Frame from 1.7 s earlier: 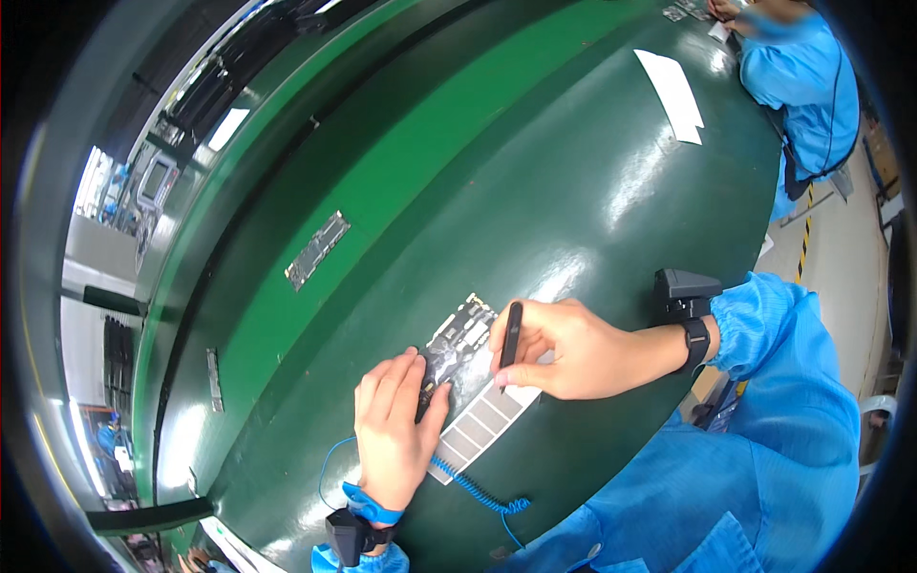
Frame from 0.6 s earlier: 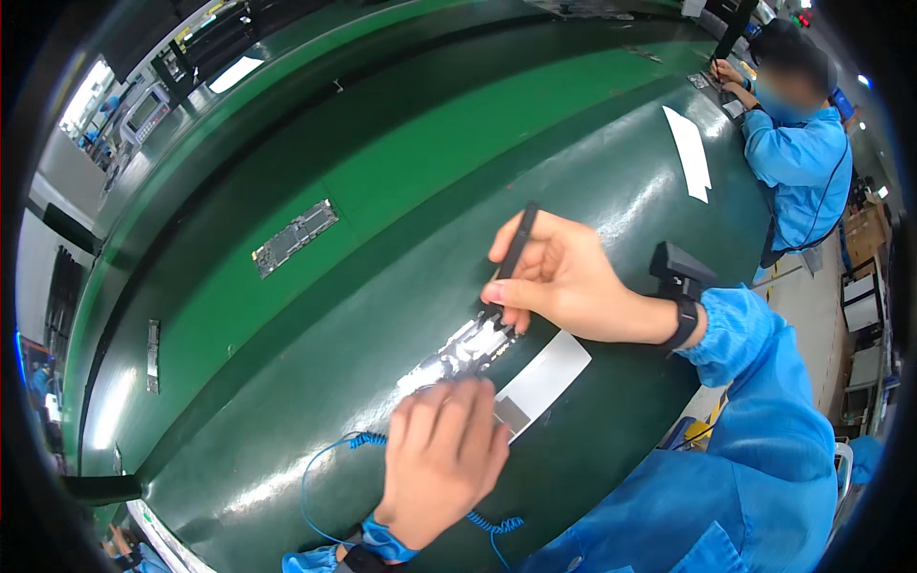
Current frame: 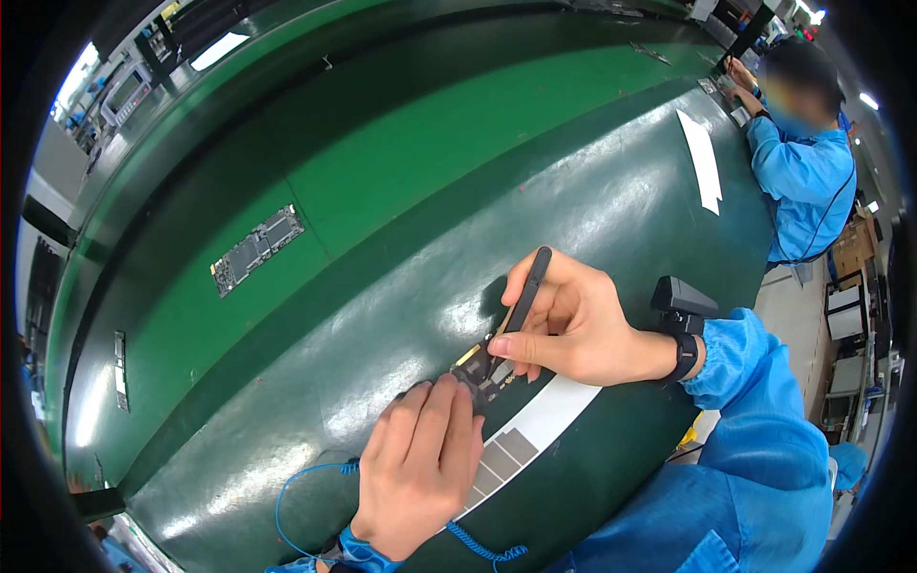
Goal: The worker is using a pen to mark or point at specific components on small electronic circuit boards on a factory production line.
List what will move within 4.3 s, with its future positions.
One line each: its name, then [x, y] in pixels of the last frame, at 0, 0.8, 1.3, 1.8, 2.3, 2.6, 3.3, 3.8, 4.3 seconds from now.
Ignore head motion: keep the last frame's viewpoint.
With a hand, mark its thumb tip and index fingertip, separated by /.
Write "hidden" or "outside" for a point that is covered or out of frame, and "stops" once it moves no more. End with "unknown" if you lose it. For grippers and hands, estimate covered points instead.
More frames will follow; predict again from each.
black tweezers: [521, 301] [564, 350] [509, 301] [518, 310] [596, 315] [588, 322] [522, 262] [527, 263] [613, 232]
small dark circuit board: [461, 381] [482, 369] [482, 369] [463, 375] [513, 333] [513, 333] [486, 358] [492, 352] [518, 281]
left hand: [462, 428]/[464, 395] [527, 472]/[534, 431] [509, 460]/[511, 424] [470, 441]/[465, 401] [523, 441]/[522, 392] [566, 453]/[558, 399] [491, 410]/[486, 362] [495, 404]/[491, 356] [489, 325]/[489, 293]
right hand: [494, 346]/[505, 302] [541, 392]/[548, 354] [483, 347]/[497, 306] [487, 355]/[504, 317] [576, 355]/[583, 315] [573, 355]/[575, 321] [500, 305]/[509, 271] [505, 305]/[511, 271] [594, 267]/[599, 245]

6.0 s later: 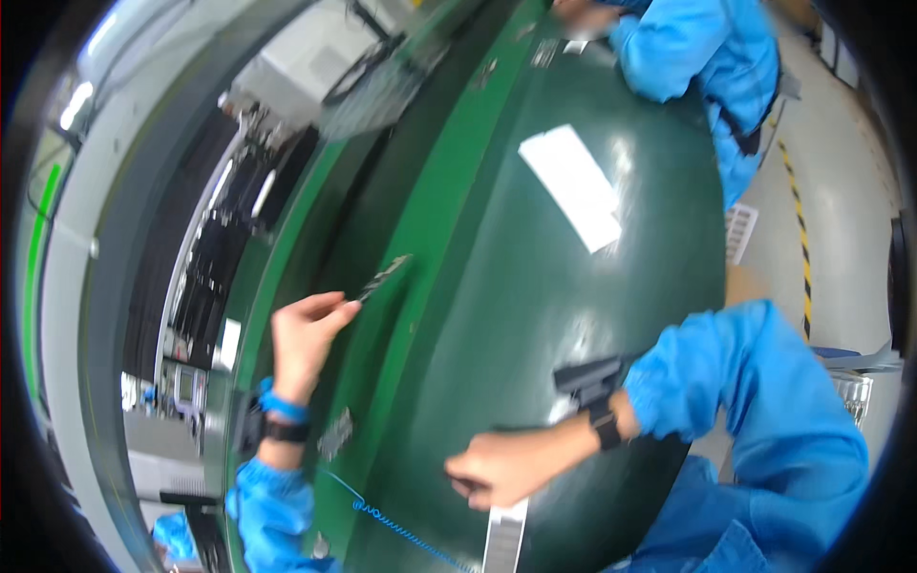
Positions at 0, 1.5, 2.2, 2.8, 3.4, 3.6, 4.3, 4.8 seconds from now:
black tweezers: hidden [457, 435] [440, 412] [444, 428] [448, 420] [451, 415] [497, 413] [430, 423]
small dark circuit board: [380, 279] [449, 502] [451, 487] [457, 483] [460, 474] [463, 471] [461, 455] [461, 455]
left hand: [348, 312]/[335, 301] [534, 537]/[523, 517] [466, 517]/[442, 501] [477, 501]/[459, 486] [480, 491]/[463, 474] [483, 490]/[468, 470] [552, 485]/[535, 458] [505, 494]/[489, 479]
right hand: [477, 499]/[473, 493] [465, 467]/[452, 444] [440, 437]/[424, 399] [448, 457]/[439, 428] [453, 450]/[446, 423] [456, 445]/[449, 419] [510, 440]/[488, 422] [435, 452]/[426, 427]

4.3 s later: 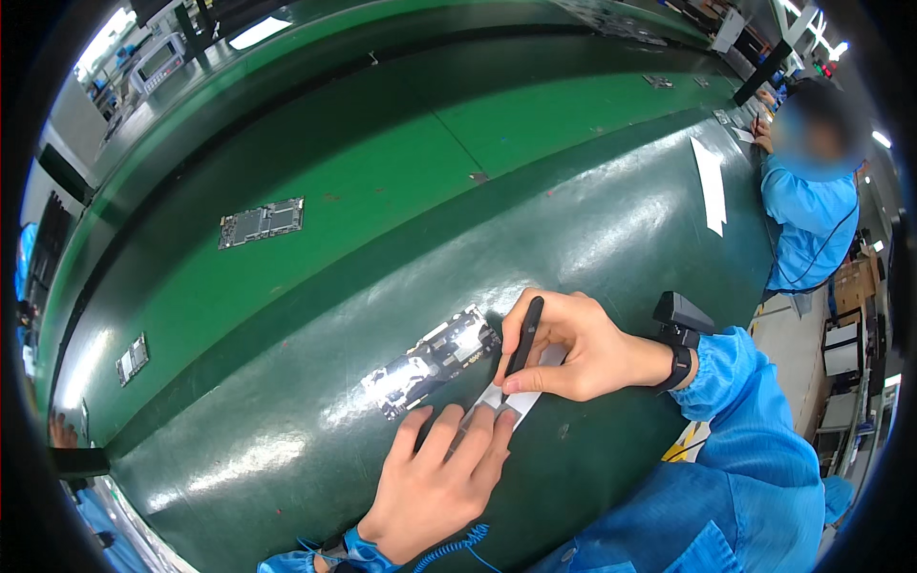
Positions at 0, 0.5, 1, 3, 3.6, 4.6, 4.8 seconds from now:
black tweezers: [523, 344] [440, 294] [446, 286] [524, 278] [532, 275] [623, 225] [621, 228]
small dark circuit board: [431, 361] [431, 361] [419, 376] [468, 355] [474, 353] [445, 226] [402, 191]
left hand: [487, 459]/[505, 420] [443, 441]/[448, 415] [406, 408]/[406, 380] [463, 396]/[467, 357] [486, 388]/[496, 344] [446, 208]/[441, 203] [387, 139]/[378, 129]
right hand: [507, 384]/[506, 347] [415, 336]/[429, 296] [425, 326]/[434, 286] [499, 318]/[508, 282] [510, 313]/[522, 281] [608, 232]/[616, 223] [610, 229]/[612, 225]

